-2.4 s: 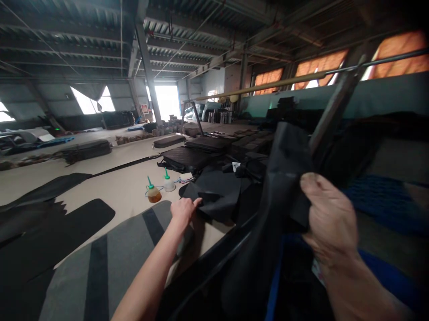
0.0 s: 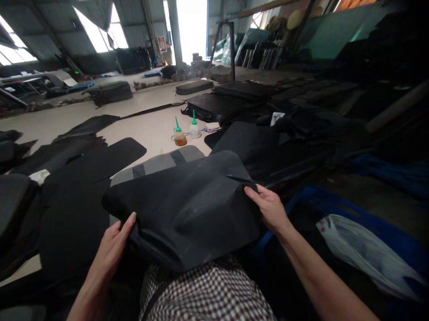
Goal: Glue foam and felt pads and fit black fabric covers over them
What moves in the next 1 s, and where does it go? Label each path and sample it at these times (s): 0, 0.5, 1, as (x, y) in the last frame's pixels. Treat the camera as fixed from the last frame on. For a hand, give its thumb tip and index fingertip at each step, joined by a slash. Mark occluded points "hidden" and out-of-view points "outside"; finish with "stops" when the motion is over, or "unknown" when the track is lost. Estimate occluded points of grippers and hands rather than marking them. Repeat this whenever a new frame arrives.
black fabric cover: (188, 210) (178, 205) (175, 225)
left hand: (137, 214)/(138, 219) (130, 215)/(130, 224) (122, 217)/(123, 219)
right hand: (247, 189)/(241, 184) (235, 182)/(231, 180) (237, 174)/(236, 163)

